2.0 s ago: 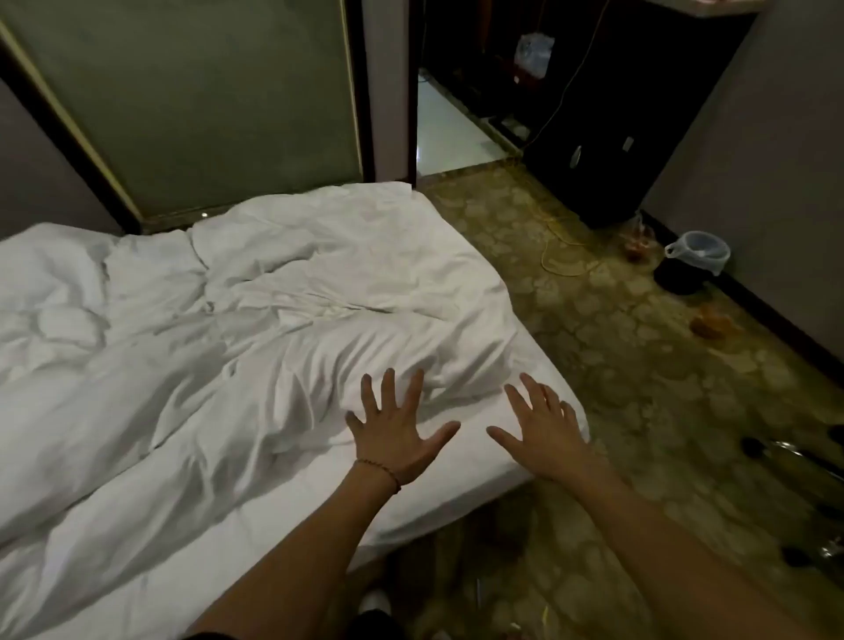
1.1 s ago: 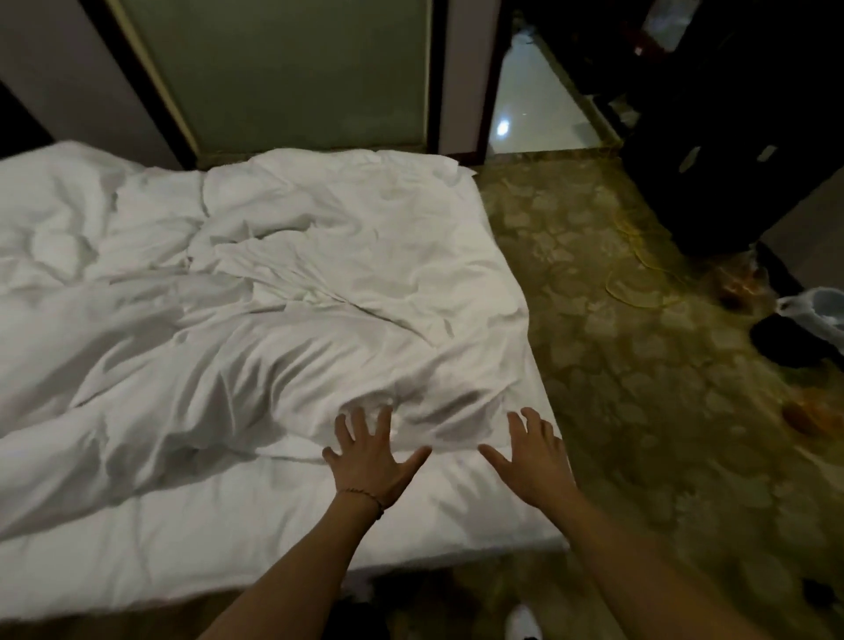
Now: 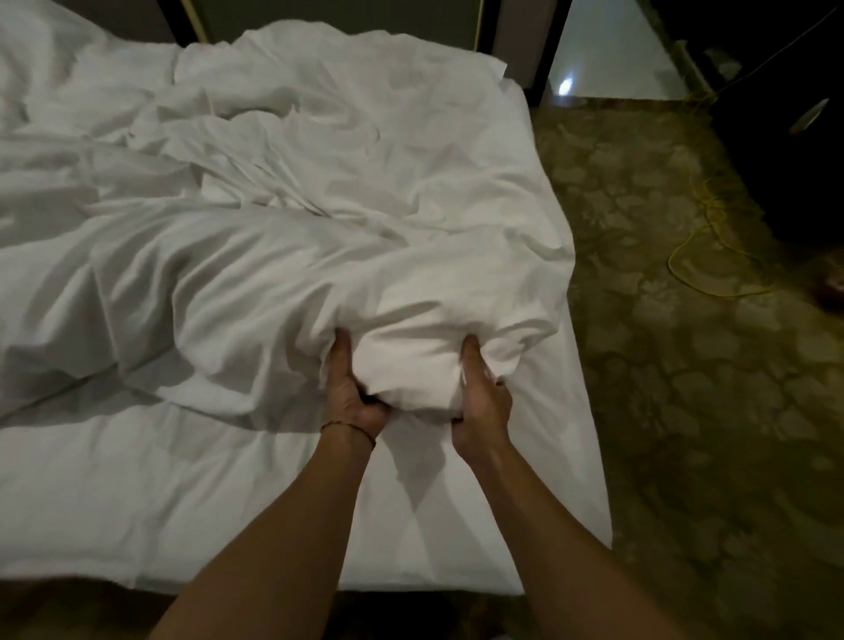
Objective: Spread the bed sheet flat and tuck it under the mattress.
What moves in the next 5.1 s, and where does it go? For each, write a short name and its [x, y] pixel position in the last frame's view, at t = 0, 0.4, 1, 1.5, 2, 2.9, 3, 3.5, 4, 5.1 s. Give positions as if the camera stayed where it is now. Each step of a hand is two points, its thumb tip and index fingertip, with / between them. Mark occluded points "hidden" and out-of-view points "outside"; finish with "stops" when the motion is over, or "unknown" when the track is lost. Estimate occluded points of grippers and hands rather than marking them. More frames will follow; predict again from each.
white duvet with sheet cover: [244, 211] [243, 203] [250, 245] [294, 267] [301, 254] [352, 292] [351, 295] [290, 276] [349, 285] [526, 502]
left hand: [353, 326]/[380, 324] [394, 365]/[415, 368] [492, 512]/[487, 541] [510, 483]/[510, 489] [436, 471]/[448, 461] [461, 532]/[438, 582] [466, 538]/[452, 584] [461, 533]/[441, 557] [491, 535]/[517, 513] outside
right hand: [464, 338]/[472, 352] [518, 374]/[517, 395] [671, 497]/[673, 513] [737, 515]/[653, 496] [711, 471]/[682, 471] [799, 572]/[742, 582] [795, 577]/[738, 592] [747, 577]/[710, 599] [783, 600]/[727, 598] outside

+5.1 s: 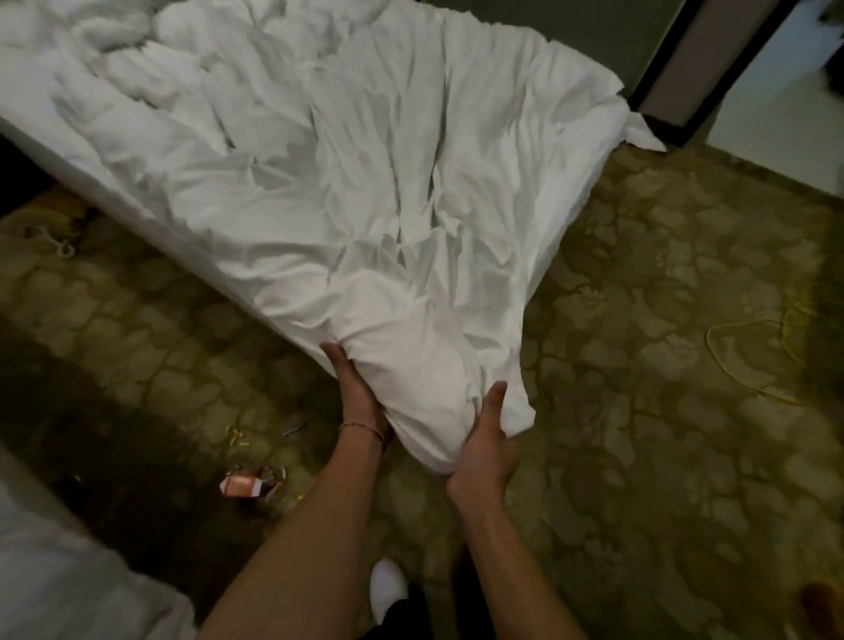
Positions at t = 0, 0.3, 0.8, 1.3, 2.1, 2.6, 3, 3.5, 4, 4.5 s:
white duvet with sheet cover: [343, 152] [380, 179] [406, 194] [403, 207] [411, 198] [393, 182] [391, 156] [372, 152] stops
left hand: [328, 339]/[376, 327] [381, 350]/[412, 357] [408, 365]/[404, 382] [393, 401]/[387, 410] [452, 449]/[430, 468] [447, 441]/[418, 461] [428, 427]/[413, 461] [194, 236]/[172, 270] [75, 95]/[42, 111] outside
right hand: [497, 380]/[489, 400] [533, 390]/[518, 417] [480, 472]/[493, 440] [472, 453]/[488, 434] [533, 482]/[552, 460] [512, 481]/[538, 466] [482, 451]/[523, 458] [219, 241]/[299, 229] [115, 106]/[173, 86] [19, 15]/[74, 7]

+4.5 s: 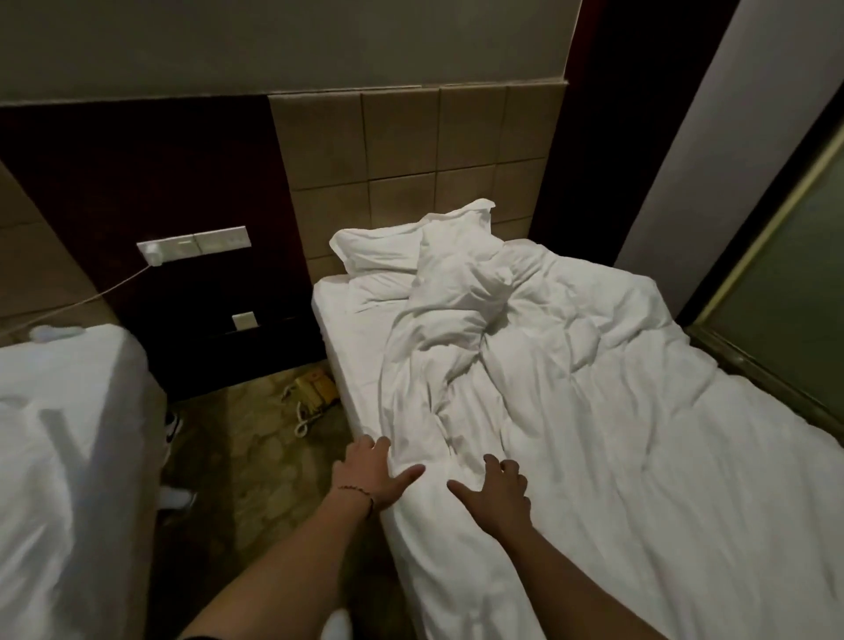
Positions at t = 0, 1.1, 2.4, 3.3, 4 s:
white duvet with sheet cover: [593, 429] [593, 429] [461, 290] [390, 286] [390, 288]
left hand: [425, 464]/[386, 440] [428, 268]/[422, 263] [415, 267]/[410, 267] [296, 279]/[288, 289] [306, 276]/[293, 275]
right hand: [450, 479]/[488, 455] [427, 290]/[452, 296] [398, 283]/[406, 285] [286, 300]/[297, 297] [288, 296]/[297, 300]

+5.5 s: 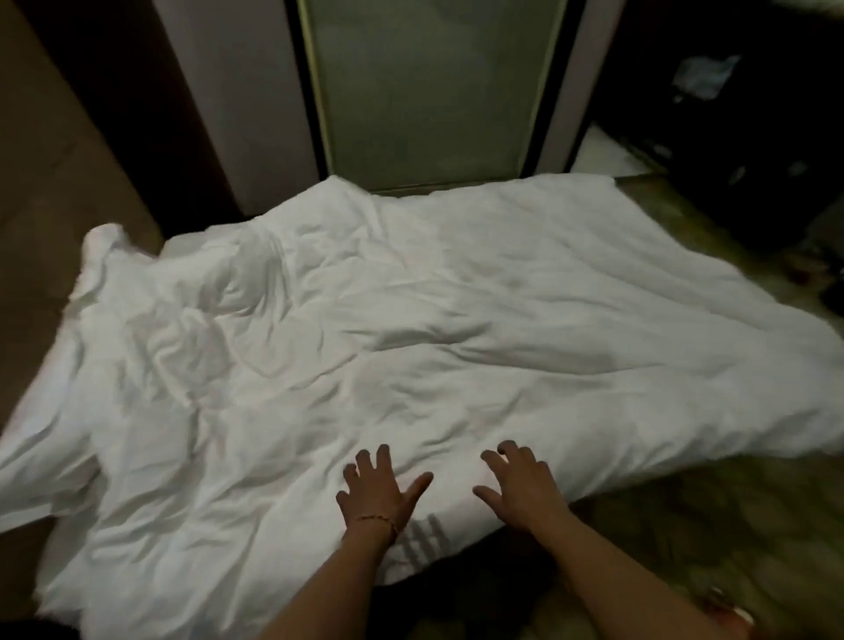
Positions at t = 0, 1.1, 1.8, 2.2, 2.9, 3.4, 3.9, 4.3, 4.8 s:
white duvet with sheet cover: [409, 350] [409, 350] [490, 353] [486, 330] [471, 292] [447, 273] [434, 298] [444, 303] [444, 303]
left hand: [430, 471]/[383, 444] [717, 395]/[668, 372] [687, 425]/[661, 436] [733, 383]/[702, 402] [674, 235]/[634, 255] [590, 186]/[564, 203] [549, 220]/[531, 233] [568, 205]/[543, 219] [650, 249]/[615, 263]
right hand: [474, 482]/[484, 449] [748, 399]/[747, 403] [706, 418]/[716, 419] [758, 369]/[762, 389] [686, 232]/[684, 240] [606, 180]/[610, 189] [562, 213]/[570, 221] [584, 207]/[592, 212] [674, 261]/[675, 258]

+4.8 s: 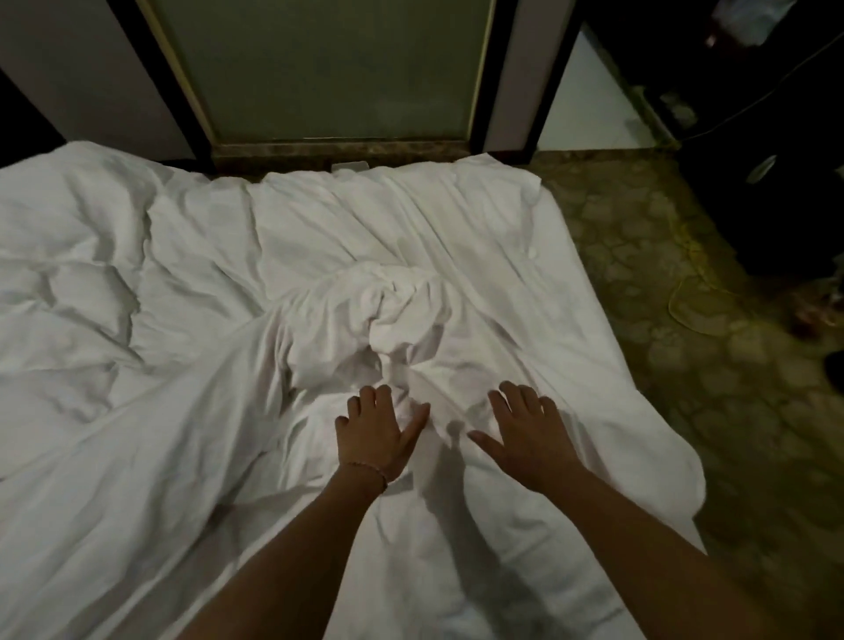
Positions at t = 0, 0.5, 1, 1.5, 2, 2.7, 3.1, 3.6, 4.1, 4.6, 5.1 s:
white duvet with sheet cover: [270, 343] [270, 343] [304, 332] [308, 335] [322, 334] [345, 335] [366, 312] [367, 302] [368, 305] [343, 312] [343, 312]
left hand: [425, 407]/[390, 398] [523, 468]/[444, 458] [515, 474]/[427, 450] [548, 465]/[492, 454] [581, 440]/[539, 428] [546, 370]/[505, 383] [573, 267]/[538, 280] [540, 238]/[511, 253] [519, 249]/[494, 266] [534, 242]/[507, 255] [544, 351]/[510, 364]
right hand: [473, 428]/[500, 403] [543, 528]/[560, 490] [525, 535]/[546, 493] [531, 526]/[558, 479] [544, 485]/[577, 455] [642, 433]/[665, 413] [659, 294]/[672, 297] [605, 252]/[617, 256] [577, 264]/[590, 268] [595, 256]/[597, 256] [619, 349]/[630, 339]

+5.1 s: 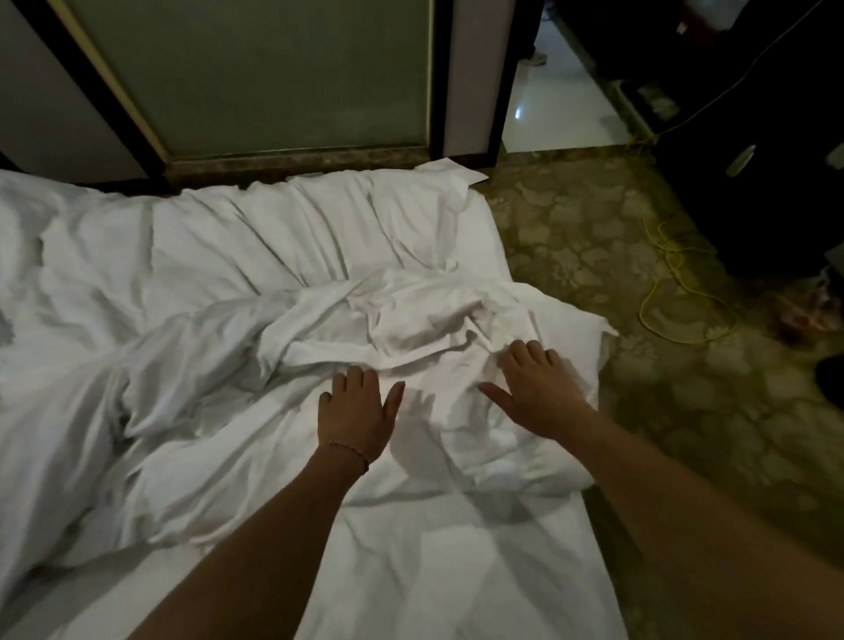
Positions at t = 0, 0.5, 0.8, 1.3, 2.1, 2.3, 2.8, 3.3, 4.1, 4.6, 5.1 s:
white duvet with sheet cover: [244, 337] [244, 337] [309, 366] [333, 371] [369, 383] [375, 384] [363, 379] [379, 381] [402, 393] [428, 391] [403, 387]
left hand: [397, 385]/[369, 399] [443, 466]/[405, 463] [482, 456]/[429, 439] [481, 447]/[423, 410] [530, 440]/[462, 399] [551, 432]/[477, 387] [544, 426]/[475, 394] [540, 416]/[475, 389] [556, 419]/[486, 385] [579, 406]/[515, 356] [566, 414]/[504, 371]
right hand: [483, 382]/[507, 367] [526, 471]/[555, 460] [534, 457]/[560, 450] [495, 444]/[516, 443] [567, 453]/[586, 465] [584, 447]/[607, 462] [569, 457]/[580, 463] [552, 472]/[550, 463] [584, 443]/[573, 444] [611, 445]/[603, 471] [551, 508]/[545, 462]

